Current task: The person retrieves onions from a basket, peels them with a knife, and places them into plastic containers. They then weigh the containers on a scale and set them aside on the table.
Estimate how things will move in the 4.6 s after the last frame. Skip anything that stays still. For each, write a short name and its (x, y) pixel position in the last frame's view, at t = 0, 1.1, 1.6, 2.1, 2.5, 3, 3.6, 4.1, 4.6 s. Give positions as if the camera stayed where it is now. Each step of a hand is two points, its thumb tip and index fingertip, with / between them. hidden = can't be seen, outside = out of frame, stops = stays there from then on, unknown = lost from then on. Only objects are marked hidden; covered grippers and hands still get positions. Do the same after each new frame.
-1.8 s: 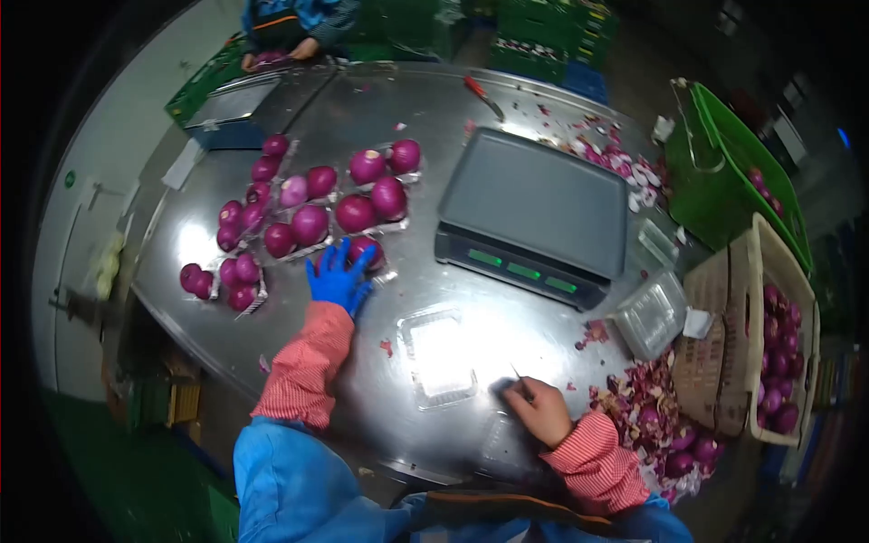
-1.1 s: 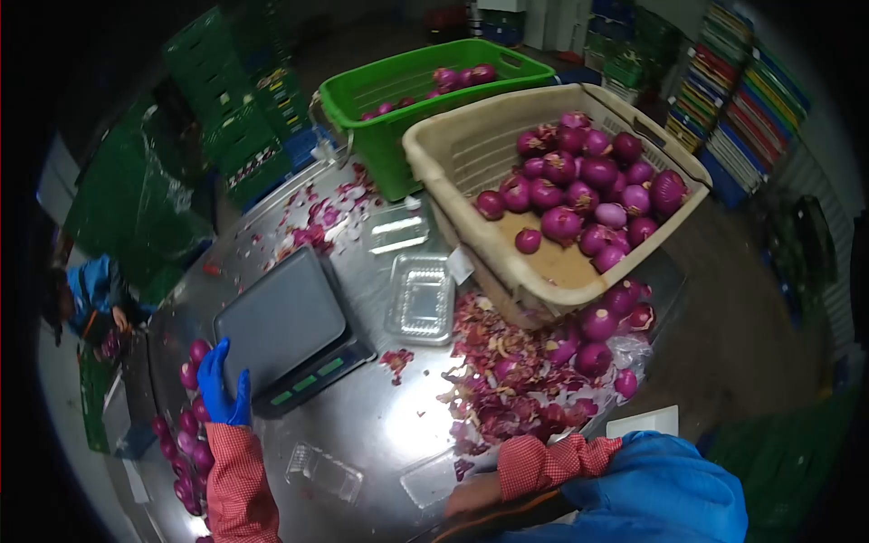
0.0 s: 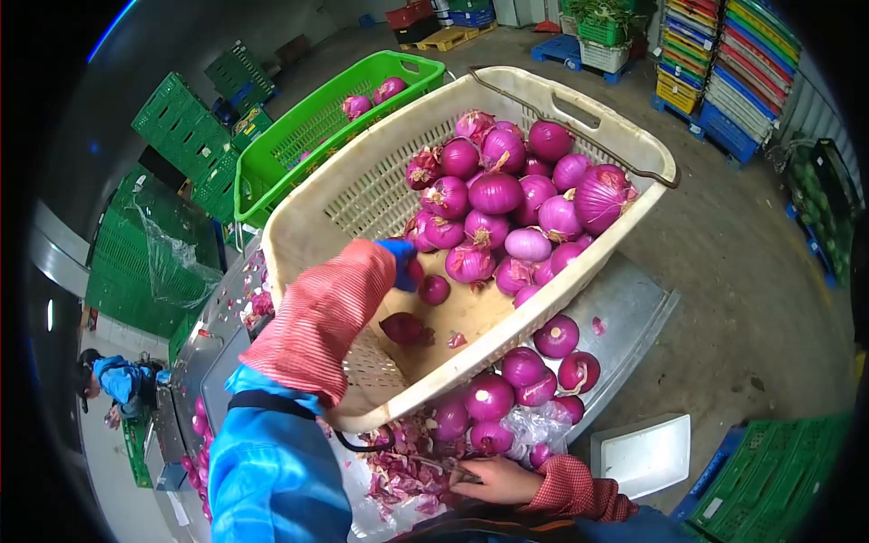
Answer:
curved peeling knife: (441, 468) (377, 498) (375, 497) (388, 490) (398, 469) (385, 499) (383, 500) (410, 494) (444, 462)
small red onion: (411, 271) (347, 516) (349, 500) (356, 496) (362, 495) (364, 511) (341, 519) (353, 526) (353, 526)
left hand: (419, 290)/(423, 257) (346, 531)/(349, 482) (372, 518)/(344, 470) (330, 492)/(361, 455) (381, 517)/(356, 467) (381, 531)/(357, 490) (354, 533)/(334, 504) (332, 360)/(333, 322) (424, 318)/(432, 299)
right hand: (456, 488)/(458, 477) (406, 490)/(390, 478) (406, 495)/(396, 483) (396, 502)/(385, 473) (389, 493)/(391, 475) (405, 501)/(393, 484) (387, 523)/(392, 514) (417, 507)/(422, 496) (455, 475)/(457, 466)

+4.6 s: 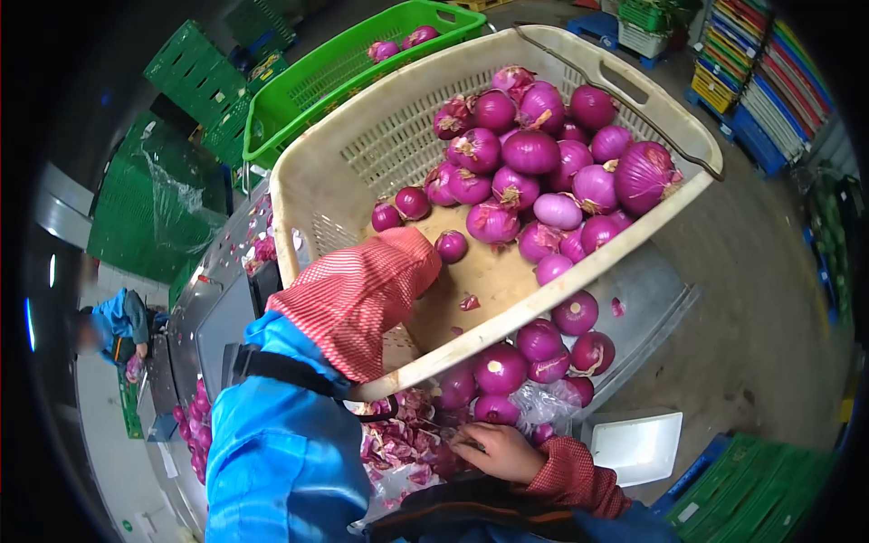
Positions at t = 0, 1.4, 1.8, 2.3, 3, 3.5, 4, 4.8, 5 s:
curved peeling knife: (445, 434) (422, 439) (369, 490) (384, 463) (437, 460) (515, 415) (461, 415) (349, 475) (389, 457)
small red onion: hidden (373, 479) (360, 481) (351, 488) (335, 508) (335, 508) (335, 508) hidden hidden
small red onion: (451, 246) (451, 246) (451, 246) (451, 246) (451, 246) (437, 285) (400, 395) (342, 475) (330, 473)
left hand: (437, 276)/(447, 256) (386, 527)/(365, 433) (388, 499)/(370, 449) (374, 499)/(358, 458) (354, 302)/(366, 292) (448, 259)/(460, 233) (392, 439)/(410, 348) (334, 498)/(342, 447) (327, 500)/(325, 441)
right hand: (457, 450)/(459, 440) (398, 475)/(396, 448) (398, 483)/(388, 471) (382, 490)/(381, 464) (430, 466)/(441, 462) (495, 419)/(506, 419) (497, 423)/(492, 399) (388, 471)/(373, 457) (400, 461)/(398, 440)

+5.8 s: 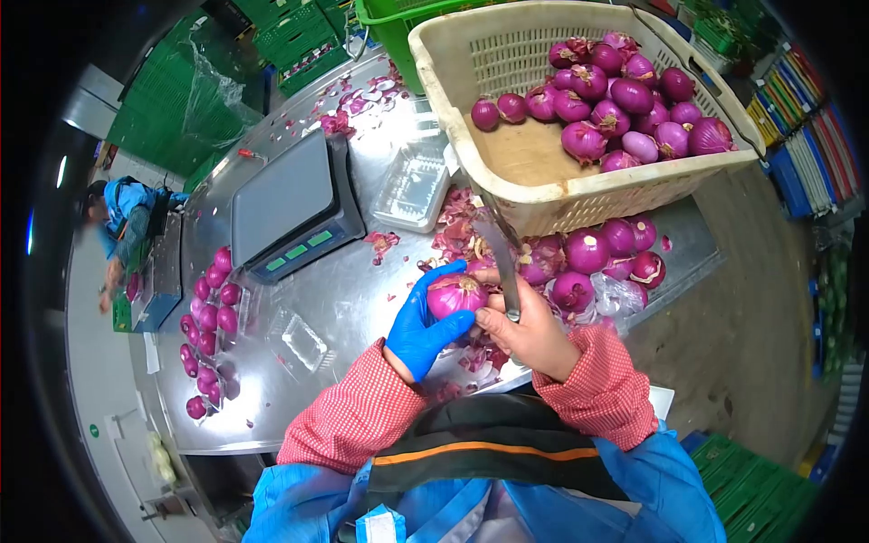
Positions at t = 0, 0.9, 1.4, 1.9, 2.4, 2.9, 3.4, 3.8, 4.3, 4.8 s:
curved peeling knife: (505, 271) (487, 295) (439, 309) (449, 327) (436, 333) (415, 323) (447, 310) (441, 315) (418, 341) (402, 358)
small red onion: (367, 389) (367, 389) (367, 389) (367, 389) (367, 389) (367, 389) (367, 389) (367, 389) (368, 400) (372, 406)
small red onion: (456, 299) (448, 306) (439, 316) (432, 326) (426, 337) (412, 330) (413, 326) (446, 345) (378, 371) (370, 377)
left hand: (471, 320)/(454, 262) (469, 336)/(441, 273) (408, 303)/(445, 294) (407, 315)/(439, 315) (396, 321)/(434, 328) (376, 326)/(409, 320) (386, 318)/(412, 306) (415, 355)/(412, 331) (365, 403)/(356, 382) (353, 380)/(351, 366)
right hand: (479, 310)/(475, 281) (472, 310)/(479, 286) (446, 339)/(444, 284) (430, 334)/(432, 310) (425, 338)/(431, 323) (429, 334)/(429, 319) (469, 321)/(465, 295) (431, 341)/(419, 329) (360, 387)/(359, 360) (411, 379)/(412, 369)

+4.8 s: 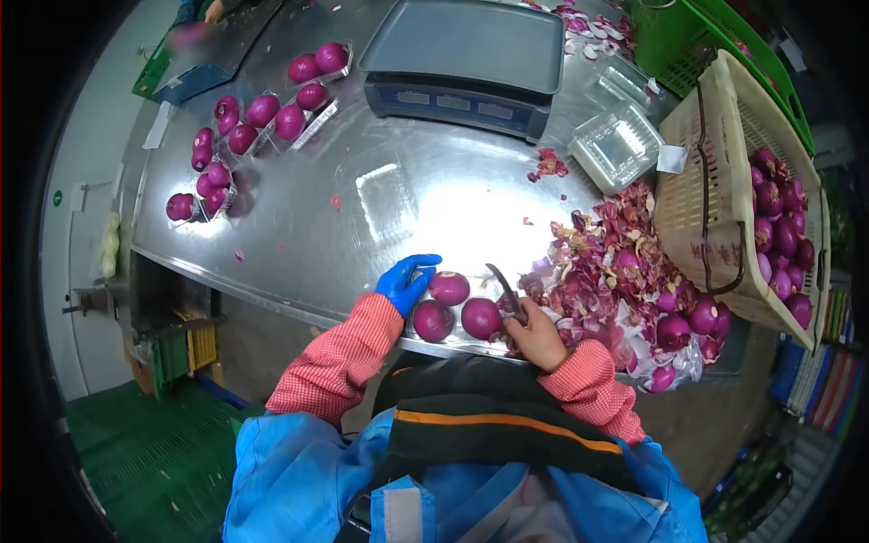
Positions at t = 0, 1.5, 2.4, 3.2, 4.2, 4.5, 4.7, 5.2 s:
curved peeling knife: (508, 293) (567, 247) (504, 288) (505, 245) (552, 290) (616, 321) (638, 328) (655, 340)
small red onion: (481, 318) (481, 318) (495, 14) (384, 13) hidden hidden hidden hidden
small red onion: (432, 320) (432, 320) (492, 47) (363, 21) hidden hidden hidden hidden
small red onion: (449, 288) (449, 288) (471, 33) (361, 10) hidden hidden hidden hidden
clear plastic container: (456, 308) (480, 24) (494, 38) (378, 25) hidden hidden hidden hidden
left hand: (427, 280)/(433, 262) (480, 105)/(487, 103) (451, 36)/(455, 35) (374, 30)/(358, 28) (629, 119)/(656, 75) (801, 232)/(819, 221) (789, 261)/(798, 214) (818, 251)/(801, 205)
right hand: (507, 320)/(509, 309) (541, 273)/(534, 276) (492, 316)/(496, 315) (494, 267)/(493, 273) (553, 320)/(549, 311) (619, 345)/(607, 331) (640, 351)/(631, 338) (655, 357)/(645, 353)

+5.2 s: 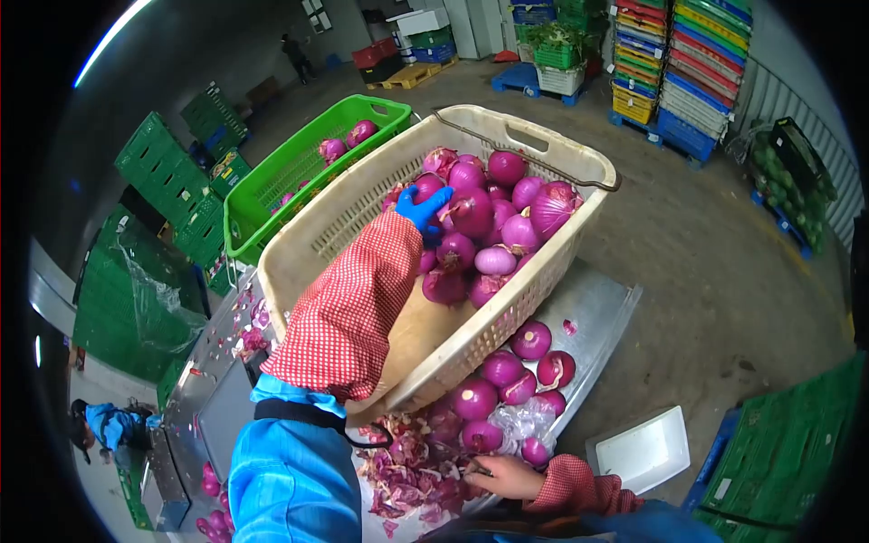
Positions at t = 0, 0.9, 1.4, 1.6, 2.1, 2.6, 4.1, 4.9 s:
curved peeling knife: (459, 467) (501, 445) (426, 465) (381, 503) (383, 497) (384, 492) (396, 458) (398, 495)
large red onion: (470, 212) (460, 191) (365, 461) (365, 500) (358, 514) (363, 499) (370, 497) (363, 504)
left hand: (453, 188)/(419, 191) (487, 204)/(455, 170) (324, 487)/(366, 406) (321, 514)/(369, 460) (319, 534)/(358, 476) (394, 528)/(323, 465) (375, 522)/(355, 467) (386, 525)/(341, 476)
right hand: (467, 479)/(471, 476) (497, 460)/(492, 458) (452, 467)/(440, 453) (420, 490)/(408, 482) (447, 466)/(429, 455) (418, 496)/(420, 493) (407, 490)/(411, 489) (399, 520)/(400, 490)

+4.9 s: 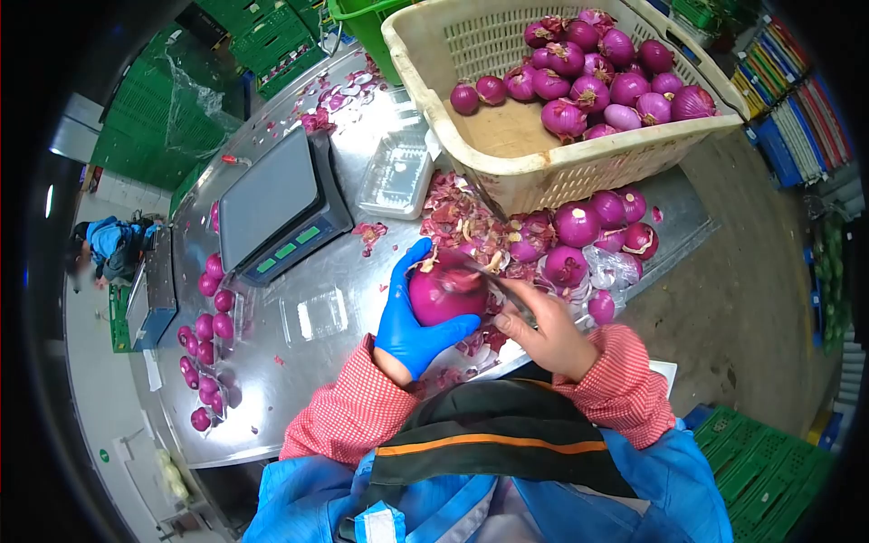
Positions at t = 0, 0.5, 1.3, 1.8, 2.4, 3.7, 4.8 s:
curved peeling knife: (500, 286) (469, 296) (487, 288) (445, 324) (487, 319) (515, 234) (499, 262)
large red onion: (447, 291) (453, 293) (423, 297) (301, 316) stops
large red onion: (589, 94) (589, 94) (589, 94) (589, 94) (589, 94) (465, 233) (451, 282)
left hand: (473, 324)/(430, 247) (460, 304)/(433, 248) (416, 302)/(404, 263) (312, 306)/(276, 292) (553, 76)/(569, 34) (457, 251)/(483, 185) (434, 319)/(392, 234)
right hand: (494, 319)/(498, 283) (507, 302)/(507, 277) (450, 337)/(457, 335) (433, 336)/(433, 331) (501, 334)/(503, 330) (556, 243)/(551, 212) (477, 287)/(463, 254)

